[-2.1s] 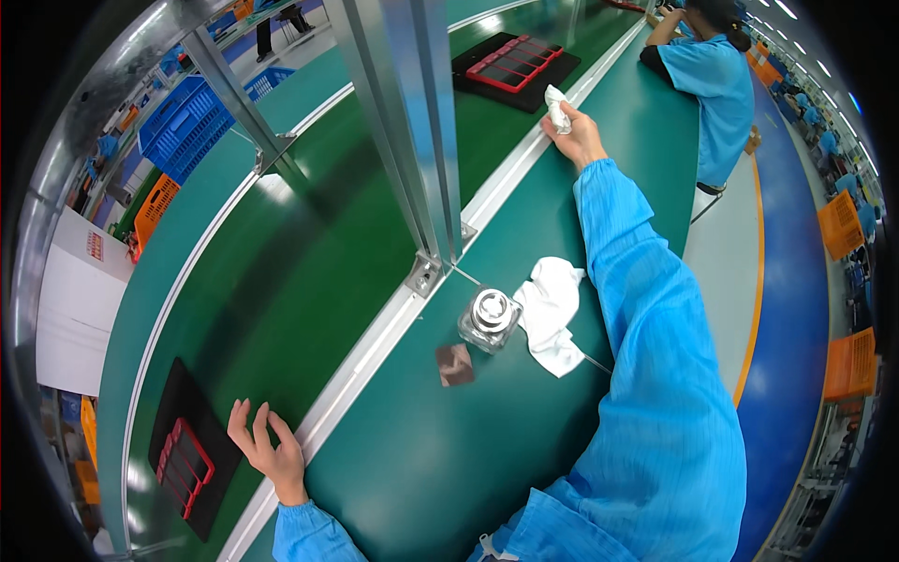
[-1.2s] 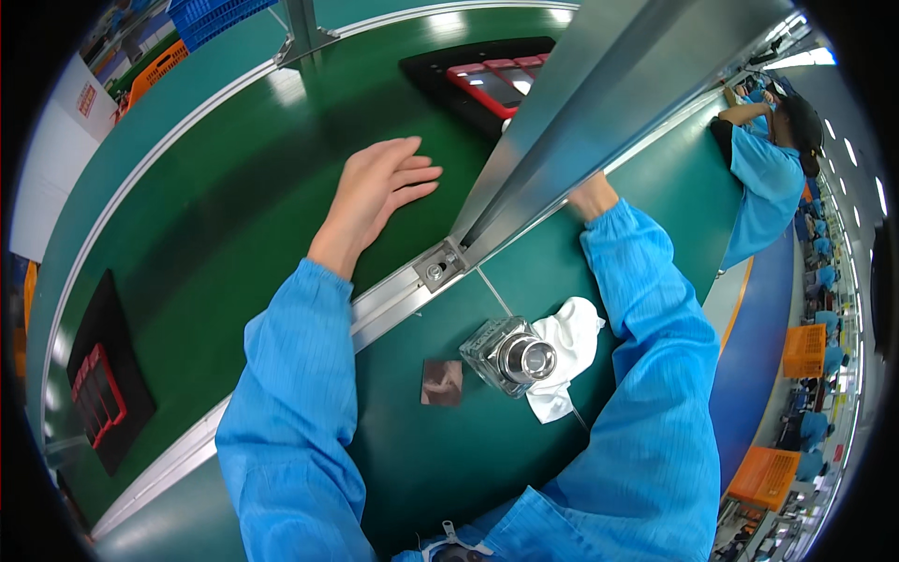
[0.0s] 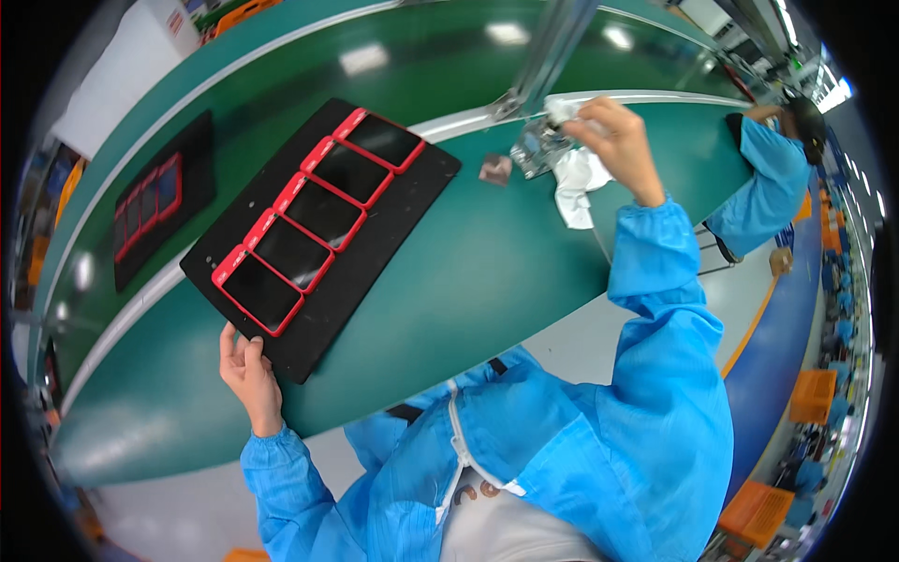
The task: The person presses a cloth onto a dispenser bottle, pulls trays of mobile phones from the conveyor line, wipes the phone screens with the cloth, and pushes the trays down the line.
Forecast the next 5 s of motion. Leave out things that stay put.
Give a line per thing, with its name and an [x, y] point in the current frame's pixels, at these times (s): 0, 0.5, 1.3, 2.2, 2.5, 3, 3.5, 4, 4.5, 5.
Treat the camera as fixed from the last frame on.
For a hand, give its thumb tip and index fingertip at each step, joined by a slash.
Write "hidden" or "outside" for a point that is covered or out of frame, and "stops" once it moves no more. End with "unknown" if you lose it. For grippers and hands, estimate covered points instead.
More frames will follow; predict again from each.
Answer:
crumpled white wiping cloth: [565, 111] [502, 144] [336, 230] [362, 285] [352, 272] [317, 289] [303, 244] [325, 292] [287, 253] [277, 256]
black tray of red phones: [320, 225] [299, 314] stops
left hand: [253, 335]/[238, 313] [189, 383]/[177, 363] [374, 358]/[366, 336] [377, 357]/[371, 335] [376, 359]/[369, 339] [385, 364]/[372, 340] [386, 366]/[374, 337] [390, 363]/[377, 337] [385, 369]/[374, 347] [329, 382]/[308, 367]
right hand: [568, 129]/[577, 118] [517, 169]/[525, 155] [357, 254]/[363, 247] [379, 282]/[386, 280] [376, 288]/[381, 285] [335, 296]/[343, 289] [319, 261]/[327, 257] [342, 291]/[344, 290] [307, 270]/[313, 262] [295, 277]/[306, 268]

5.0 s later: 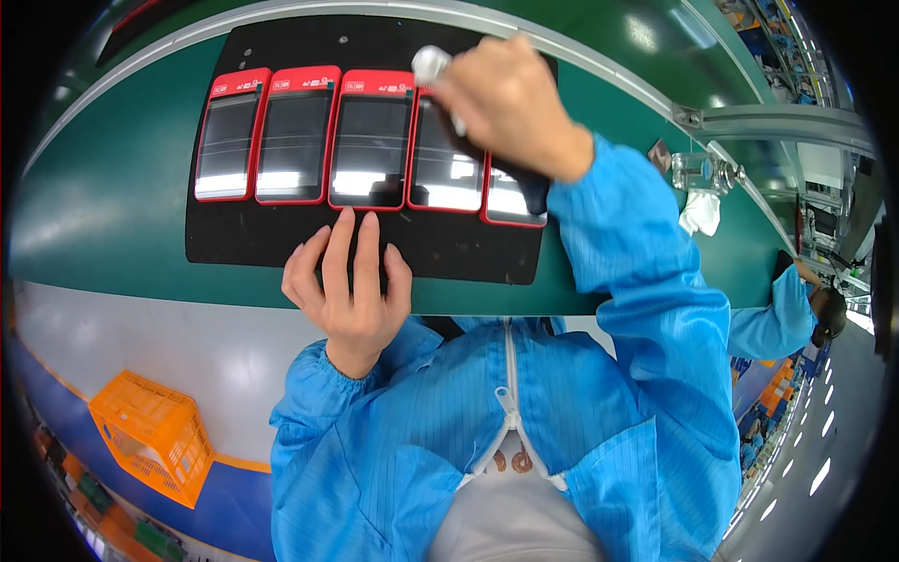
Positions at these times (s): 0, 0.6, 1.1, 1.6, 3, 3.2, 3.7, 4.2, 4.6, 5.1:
crumpled white wiping cloth: [431, 65] [375, 114] [354, 65] [361, 143] [290, 131] [287, 54] [235, 183] [224, 75] [239, 64] [221, 111]
left hand: [381, 248]/[370, 217] [388, 251]/[379, 231] [384, 260]/[375, 244] [317, 239]/[301, 214] [271, 204]/[178, 180] [273, 202]/[180, 179] [278, 204]/[184, 183] [280, 202]/[185, 183] [280, 203]/[186, 185] [269, 195]/[180, 178]
right hand: [435, 102]/[456, 102] [397, 136]/[405, 123] [368, 105]/[376, 95] [386, 148]/[388, 140] [317, 138]/[307, 124] [300, 94]/[296, 81] [265, 165]/[247, 157] [242, 103]/[241, 93] [251, 95]/[249, 87] [243, 139]/[236, 128]

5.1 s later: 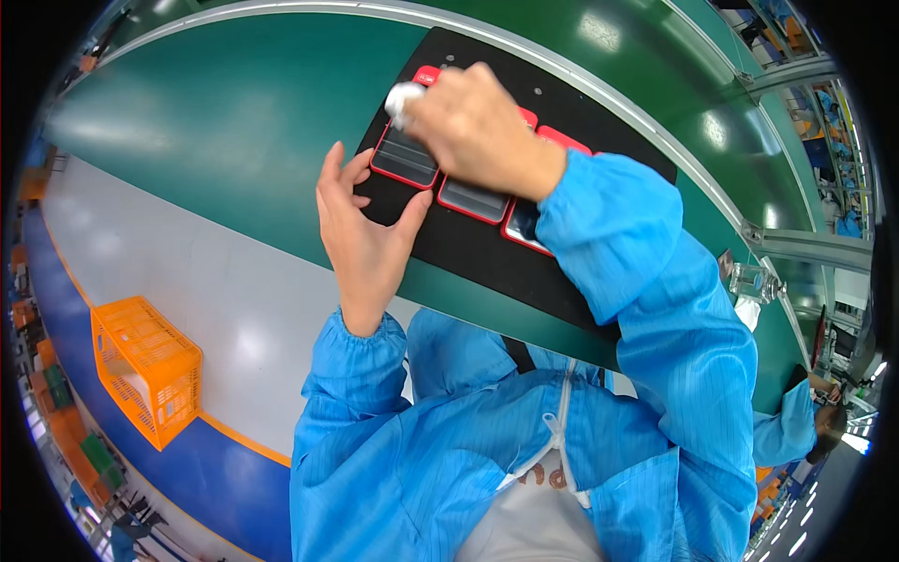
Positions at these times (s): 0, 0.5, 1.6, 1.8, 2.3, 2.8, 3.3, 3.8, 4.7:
crumpled white wiping cloth: [403, 103] [584, 362] [648, 316] [658, 304] [671, 282] [660, 276] [666, 257] stops
black tray of red phones: [503, 176] [503, 176] outside outside outside [724, 22] [820, 165] stops
left hand: [419, 198]/[342, 144] [483, 317]/[468, 290] [537, 51]/[508, 29] [539, 44]/[509, 23] [533, 45]/[499, 11] [503, 24]/outside [519, 34]/[520, 29] [511, 30]/[511, 26] [526, 36]/[499, 40]
right hand: [415, 138]/[413, 125] [595, 375]/[592, 355] [660, 315]/[649, 312] [674, 299]/[661, 298] [686, 271]/[670, 271] [674, 275]/[655, 269] [675, 256]/[659, 248] stops

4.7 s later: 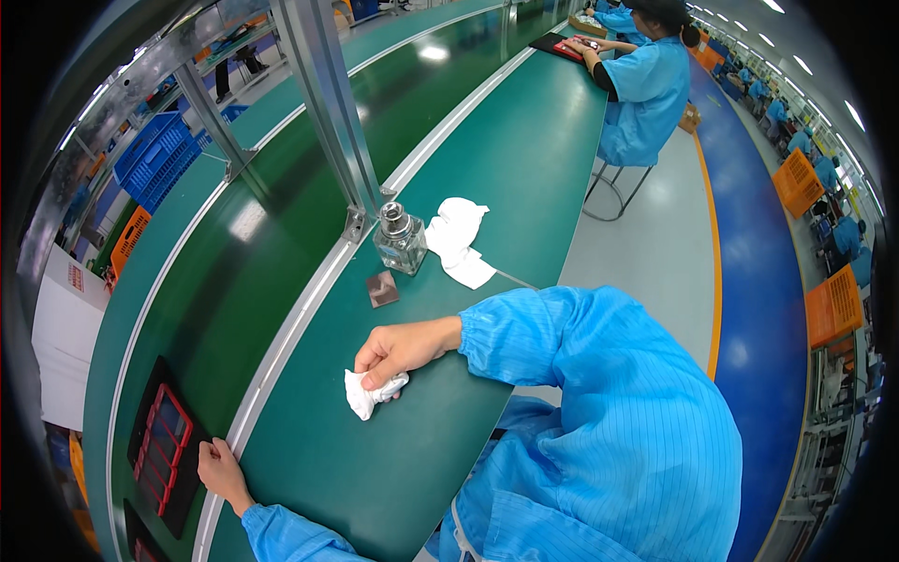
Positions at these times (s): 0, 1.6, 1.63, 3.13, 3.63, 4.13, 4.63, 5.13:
crumpled white wiping cloth: [369, 392] [368, 391] [368, 392] [384, 379] [384, 378] [384, 376] [381, 383] [375, 392]
right hand: [366, 389]/[366, 395] [366, 390]/[365, 396] [366, 389]/[365, 395] [386, 375]/[378, 378] [387, 375]/[380, 378] [386, 373]/[379, 376] [384, 382]/[380, 381] [373, 392]/[369, 395]

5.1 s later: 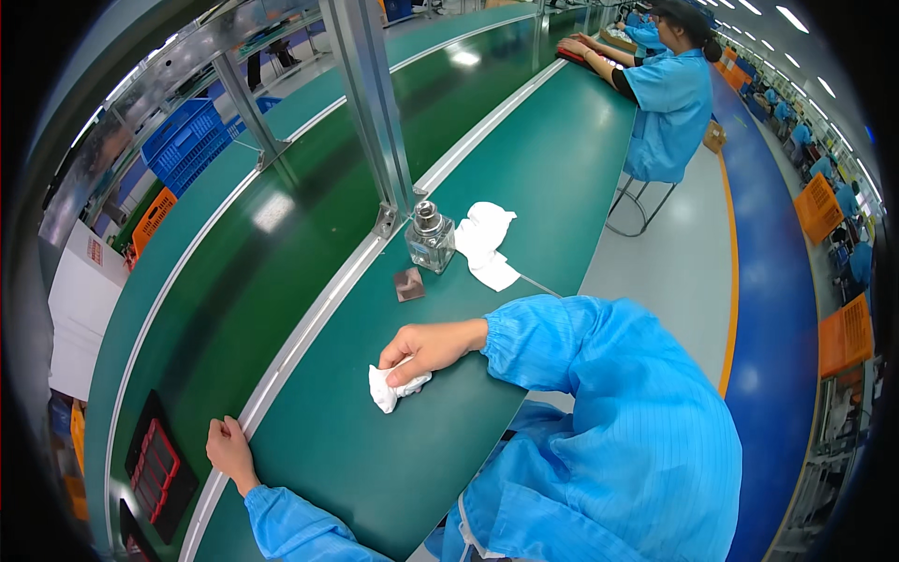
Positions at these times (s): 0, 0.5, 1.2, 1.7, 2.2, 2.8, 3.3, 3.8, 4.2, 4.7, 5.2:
crumpled white wiping cloth: [392, 386] [388, 387] [389, 387] [387, 387] [391, 387] [401, 381] [402, 379] [403, 370] stops
left hand: [224, 416]/[228, 437] [224, 417]/[228, 438] [223, 418]/[227, 437] [224, 417]/[228, 437] [225, 416]/[229, 436] [232, 414]/[236, 431] [232, 414]/[235, 433] [230, 409]/[234, 425] [237, 410]/[243, 419] [242, 407]/[247, 416] [239, 406]/[241, 408]
right hand: [390, 386]/[385, 389] [388, 388]/[383, 391] [388, 388]/[385, 391] [386, 387]/[383, 391] [390, 386]/[387, 390] [404, 381]/[398, 382] [403, 377]/[397, 379] [404, 369]/[398, 369] stops

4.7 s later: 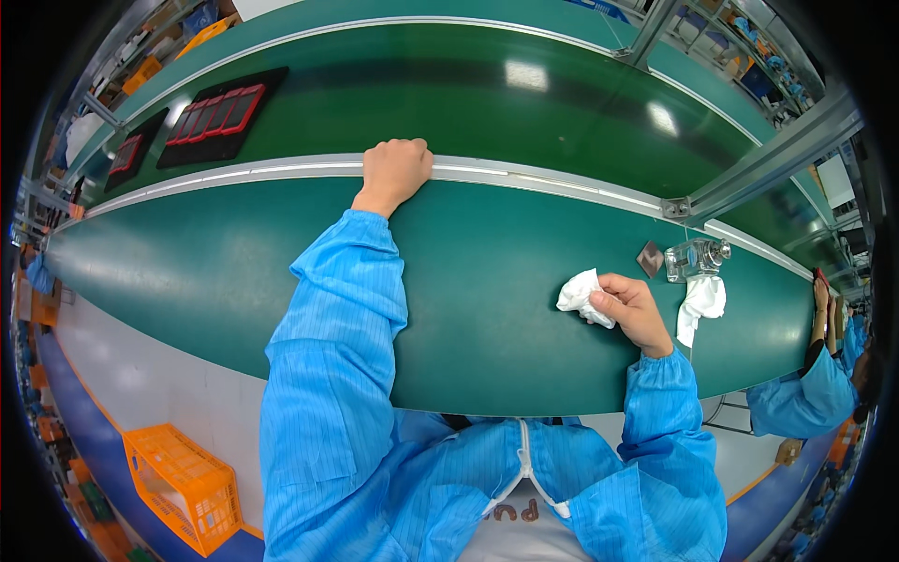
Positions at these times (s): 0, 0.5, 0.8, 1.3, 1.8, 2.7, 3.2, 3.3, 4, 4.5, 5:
crumpled white wiping cloth: [583, 296] [579, 291] [563, 293] [567, 279] [579, 280] [582, 270] [582, 271] [582, 273] [584, 282] [596, 283] [594, 284]
left hand: [422, 150]/[413, 159] [419, 146]/[414, 150] [407, 143]/[390, 156] [402, 138]/[380, 153] unknown
right hand: [591, 297]/[580, 292] [585, 296]/[574, 288] [569, 294]/[557, 286] [570, 279]/[559, 268] [586, 275]/[575, 278] [579, 276]/[573, 259] [580, 276]/[574, 267] [581, 277]/[575, 268] [582, 289]/[576, 273] [589, 289]/[585, 275] [590, 290]/[586, 279]

